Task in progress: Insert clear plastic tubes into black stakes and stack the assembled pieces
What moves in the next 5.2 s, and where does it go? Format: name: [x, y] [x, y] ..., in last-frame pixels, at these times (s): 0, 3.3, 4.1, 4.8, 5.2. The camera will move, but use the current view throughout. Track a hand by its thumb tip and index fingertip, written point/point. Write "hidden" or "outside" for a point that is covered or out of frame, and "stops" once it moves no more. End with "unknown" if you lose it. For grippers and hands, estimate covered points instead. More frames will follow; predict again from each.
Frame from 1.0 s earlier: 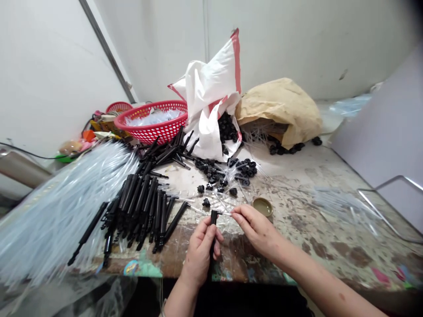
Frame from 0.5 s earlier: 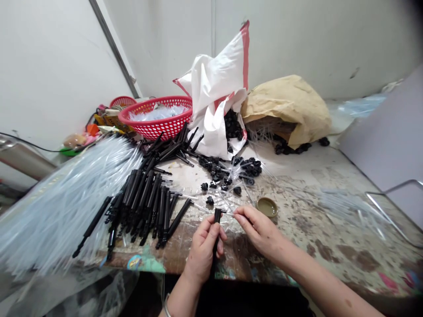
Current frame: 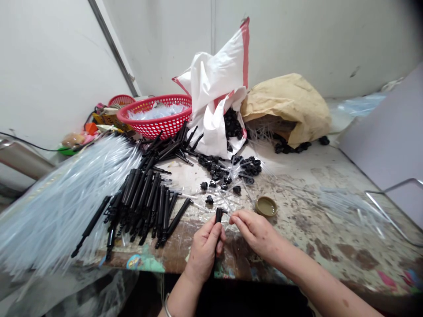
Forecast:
heap of black caps with clear tubes: [227, 170] [227, 170] [223, 167] [214, 177] [210, 175]
left hand: [221, 225]/[226, 229] [208, 233]/[212, 225] [234, 170]/[227, 163] [223, 176]/[216, 168] [218, 175]/[211, 166]
right hand: [234, 218]/[232, 226] [239, 256]/[234, 263] unknown

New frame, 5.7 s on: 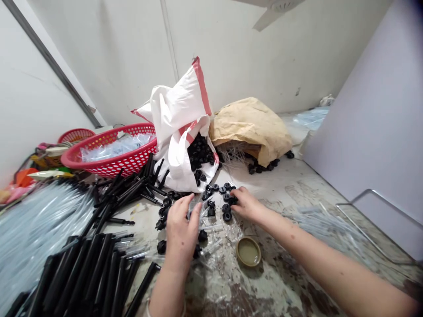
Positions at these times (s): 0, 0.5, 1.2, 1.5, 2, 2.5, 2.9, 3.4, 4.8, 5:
round black plastic cap: [233, 198] [226, 216] [222, 213] [221, 213] [223, 215] [228, 217] [231, 220] [236, 226] hidden hidden
short clear plastic tube: hidden hidden hidden [265, 202] [253, 223] [255, 249] [252, 224] [249, 226] hidden hidden
left hand: [198, 205]/[195, 196] [223, 210]/[226, 203] [221, 210]/[222, 204] [219, 209]/[221, 203] [221, 212]/[224, 204] [225, 215]/[227, 205] [229, 218]/[233, 210] [233, 221]/[238, 218] [224, 214]/[225, 213] [222, 211]/[227, 215]
right hand: [234, 206]/[229, 198] [228, 221]/[217, 210] [267, 216]/[266, 217] [271, 210]/[263, 208] [266, 228]/[255, 226] [261, 243]/[269, 255] [264, 229]/[256, 228] [250, 224]/[249, 226] [185, 210]/[187, 209] [212, 186]/[208, 187]

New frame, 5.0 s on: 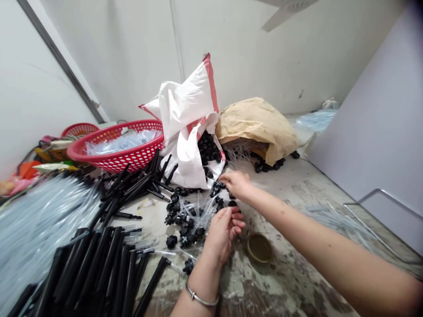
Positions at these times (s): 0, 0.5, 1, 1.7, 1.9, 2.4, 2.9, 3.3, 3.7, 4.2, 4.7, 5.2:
round black plastic cap: hidden hidden [228, 178] [237, 210] [235, 210] [238, 210] [241, 211] [249, 217] [251, 220] [249, 219] [248, 222] hidden
short clear plastic tube: hidden hidden hidden hidden hidden [264, 231] [265, 237] [264, 217] [265, 221] [263, 219] [260, 220] [204, 202]
left hand: [234, 207]/[238, 211] [232, 205]/[236, 208] [231, 203]/[234, 204] [240, 206]/[238, 207] [240, 208]/[237, 202] [237, 210]/[237, 200] [240, 210]/[239, 202] [250, 218]/[249, 208] [251, 218]/[251, 211] [247, 218]/[250, 210] [249, 221]/[249, 213] [241, 210]/[239, 207]
right hand: [222, 182]/[217, 183] [227, 185]/[229, 184] [224, 183]/[223, 182] [275, 197]/[271, 201] [276, 200]/[275, 201] [271, 229]/[268, 233] [272, 230]/[270, 236] [267, 217]/[263, 218] [266, 216]/[266, 222] [265, 215]/[266, 222] [259, 219]/[257, 225] [209, 201]/[202, 198]

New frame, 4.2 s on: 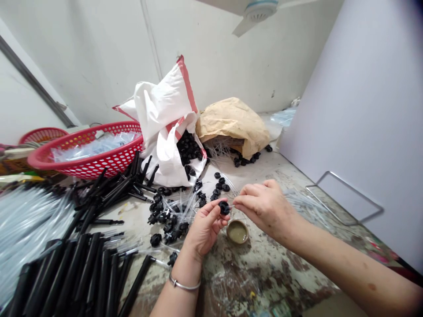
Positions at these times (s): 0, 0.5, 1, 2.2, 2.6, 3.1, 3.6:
short clear plastic tube: [235, 206] [233, 207] [185, 198] hidden hidden hidden hidden
short clear plastic tube: hidden hidden hidden hidden hidden [239, 182] [246, 228]
left hand: [222, 207]/[225, 200] [223, 209]/[225, 203] [218, 201]/[217, 199] [219, 201]/[221, 200] [214, 199]/[218, 197] [212, 199]/[214, 194] [217, 202]/[218, 195]
right hand: [235, 202]/[238, 208] [231, 206]/[231, 212] [189, 197]/[183, 195] [231, 184]/[228, 185] [230, 185]/[233, 184] [238, 181]/[236, 179] [249, 224]/[248, 228]

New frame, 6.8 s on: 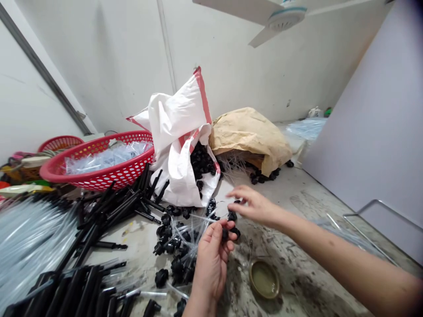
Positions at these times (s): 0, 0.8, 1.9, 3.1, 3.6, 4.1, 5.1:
round black plastic cap: [225, 234] [232, 239] [232, 239] [245, 242] [250, 244] [255, 252] [251, 238]
bunch of short clear tubes: [233, 162] [228, 165] [250, 192] [259, 201] stops
short clear plastic tube: hidden hidden hidden [281, 275] [277, 281] [276, 261] [267, 244]
left hand: [222, 225]/[227, 222] [230, 229]/[235, 224] [231, 231]/[231, 228] [244, 242]/[243, 228] [248, 245]/[247, 230] [255, 255]/[252, 235] [239, 241]/[247, 231]
right hand: [229, 208]/[227, 199] [231, 170]/[234, 158] [261, 206]/[259, 190] [290, 276]/[284, 279] [284, 275]/[290, 288] [286, 266]/[276, 264] [273, 245]/[261, 244]

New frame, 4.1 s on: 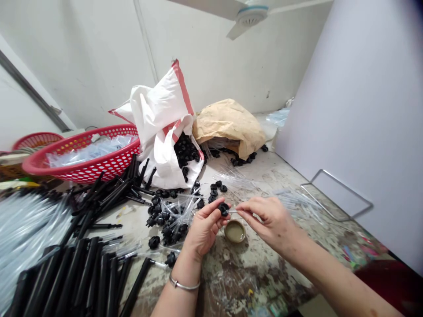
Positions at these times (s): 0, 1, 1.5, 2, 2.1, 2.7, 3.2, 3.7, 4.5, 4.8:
round black plastic cap: [223, 210] [220, 199] hidden hidden hidden hidden hidden hidden hidden hidden
short clear plastic tube: [235, 210] [230, 200] hidden hidden hidden hidden hidden hidden hidden hidden
round black plastic cap: hidden hidden hidden hidden [195, 170] [211, 201] [211, 201] [217, 202] [222, 206] [224, 208]
short clear plastic tube: hidden hidden hidden hidden hidden hidden [221, 165] [239, 221] [234, 203] [234, 207]
left hand: [222, 210]/[223, 200] [211, 202]/[220, 197] [213, 202]/[216, 203] [209, 199]/[213, 200] [205, 197]/[210, 198] [210, 199]/[212, 196] [209, 198]/[212, 195] [216, 203]/[215, 196] [221, 207]/[220, 198] [223, 209]/[223, 200]
right hand: [241, 212]/[236, 213] [233, 200]/[226, 202] [191, 179]/[188, 179] [185, 175]/[187, 171] [191, 176]/[193, 170] [224, 182]/[222, 181] [220, 167]/[221, 169] [243, 218]/[240, 222] [238, 204]/[235, 206] [235, 206]/[233, 209]

